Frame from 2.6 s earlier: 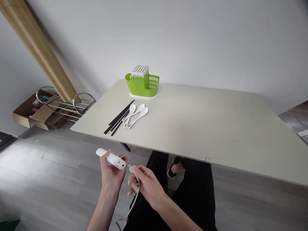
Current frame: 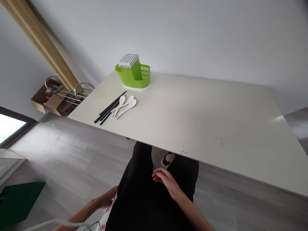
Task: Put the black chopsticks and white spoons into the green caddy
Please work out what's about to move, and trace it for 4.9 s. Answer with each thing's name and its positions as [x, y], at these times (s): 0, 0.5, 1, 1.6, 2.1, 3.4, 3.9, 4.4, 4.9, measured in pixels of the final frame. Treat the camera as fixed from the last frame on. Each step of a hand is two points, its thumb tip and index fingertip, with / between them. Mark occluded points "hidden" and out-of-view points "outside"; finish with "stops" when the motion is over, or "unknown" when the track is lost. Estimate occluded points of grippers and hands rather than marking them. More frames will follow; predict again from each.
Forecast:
green utensil caddy: [133, 75] [133, 75] [133, 75] [133, 75] [137, 76] [147, 78] stops
black chopsticks: [110, 108] [110, 108] [110, 108] [110, 108] [110, 108] [110, 108] [103, 110] [98, 108] [93, 99]
right hand: [155, 172]/[154, 173] [153, 169]/[153, 171] [150, 160]/[148, 165] [168, 119]/[166, 123] [170, 119]/[167, 122] [170, 121]/[168, 123] [161, 116]/[161, 119] [162, 117]/[162, 119] [163, 117]/[163, 119]

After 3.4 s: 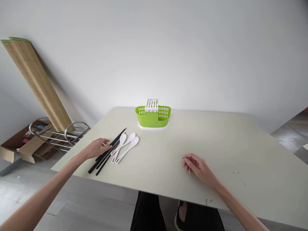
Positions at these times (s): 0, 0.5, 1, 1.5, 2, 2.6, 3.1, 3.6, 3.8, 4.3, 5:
black chopsticks: [107, 152] [106, 153] [100, 151] [96, 142] [108, 131] [150, 134] [161, 139] [157, 137] [156, 137] [179, 144] [173, 145]
left hand: [113, 146]/[110, 143] [114, 149]/[111, 147] [104, 149]/[104, 146] [101, 138]/[99, 138] [113, 119]/[106, 131] [161, 133]/[148, 142] [168, 140]/[157, 148] [164, 141]/[154, 149] [162, 141]/[153, 149] [174, 153]/[173, 154] [171, 157]/[169, 161]
right hand: [186, 159]/[182, 161] [174, 154]/[174, 156] [175, 154]/[174, 156] [177, 155]/[175, 156] [178, 154]/[176, 156] [178, 154]/[176, 155] [178, 153]/[176, 155] [179, 153]/[176, 155] [178, 153]/[176, 155] [171, 139]/[168, 143] [170, 137]/[168, 142]

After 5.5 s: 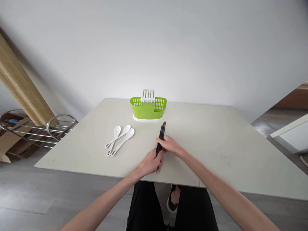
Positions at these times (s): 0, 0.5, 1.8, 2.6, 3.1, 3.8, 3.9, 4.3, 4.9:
green utensil caddy: [148, 107] [148, 107] [148, 107] [148, 107] [148, 107] [148, 107] [149, 106] [155, 106] [175, 105]
black chopsticks: [160, 142] [151, 142] [172, 145] stops
white spoons: [119, 140] [119, 140] [119, 135] [171, 134] [189, 138] [192, 146] stops
left hand: [165, 150]/[162, 156] [154, 151]/[150, 157] [124, 139]/[114, 140] [166, 146]/[166, 143] [194, 155]/[190, 142] [146, 97]/[141, 89] [145, 98]/[142, 91] [153, 97]/[150, 92] [176, 95]/[172, 90]
right hand: [153, 140]/[161, 148] [148, 139]/[156, 145] [167, 143]/[172, 142] [165, 135]/[165, 143] [187, 131]/[187, 143] [189, 140]/[195, 147] [189, 140]/[195, 148] [192, 140]/[197, 148] [194, 140]/[197, 148]

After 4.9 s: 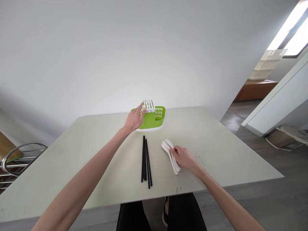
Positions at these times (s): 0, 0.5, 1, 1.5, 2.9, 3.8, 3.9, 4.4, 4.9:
green utensil caddy: [149, 117] [148, 117] [148, 117] [148, 117] [148, 117] [158, 121] stops
left hand: [145, 109]/[143, 104] [119, 127]/[119, 128] [111, 147]/[112, 148] [114, 151]/[114, 152] [113, 154]/[114, 156] [115, 154]/[115, 156] stops
right hand: [171, 148]/[174, 156] [172, 149]/[176, 156] [176, 149]/[180, 156] [183, 150]/[187, 157] [173, 131]/[172, 127] [174, 132]/[169, 125] [175, 132]/[170, 124] [145, 154]/[146, 154] [150, 154]/[151, 154]

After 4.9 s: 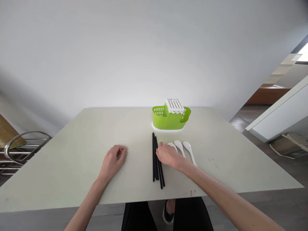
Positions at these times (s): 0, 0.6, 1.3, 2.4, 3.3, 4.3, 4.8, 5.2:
pair of black chopsticks: [160, 162] [159, 163] [162, 160] [163, 137] [178, 86] [160, 104] stops
left hand: [126, 150]/[126, 152] [126, 150]/[126, 152] [125, 150]/[126, 153] [158, 159]/[160, 171] [130, 139]/[132, 146] [132, 142]/[133, 150] stops
right hand: [161, 151]/[161, 152] [158, 150]/[160, 150] [159, 149]/[159, 149] [164, 125]/[169, 131] [182, 71]/[180, 82] [158, 97]/[161, 101] [157, 96]/[160, 99] [159, 92]/[162, 89]

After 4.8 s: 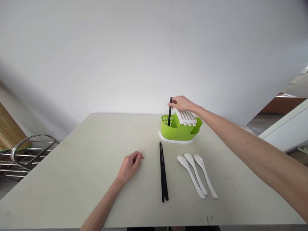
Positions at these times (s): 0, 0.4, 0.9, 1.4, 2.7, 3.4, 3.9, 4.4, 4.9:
black chopsticks: [163, 172] [163, 172] [163, 172] [163, 172] [163, 172] [158, 174] [156, 172] [155, 169] [155, 169]
left hand: [142, 153]/[142, 162] [143, 153]/[143, 162] [144, 155]/[144, 162] [144, 156]/[144, 162] [151, 160]/[147, 168] [152, 163]/[147, 170] [158, 163]/[148, 166] [152, 155]/[144, 162] [162, 137]/[161, 142]
right hand: [168, 104]/[171, 108] [171, 101]/[173, 97] [170, 157]/[170, 158] [165, 162]/[166, 163] [161, 160]/[162, 159] [164, 161]/[163, 157] [166, 161]/[165, 160] [165, 161]/[164, 160] [160, 150]/[167, 154]

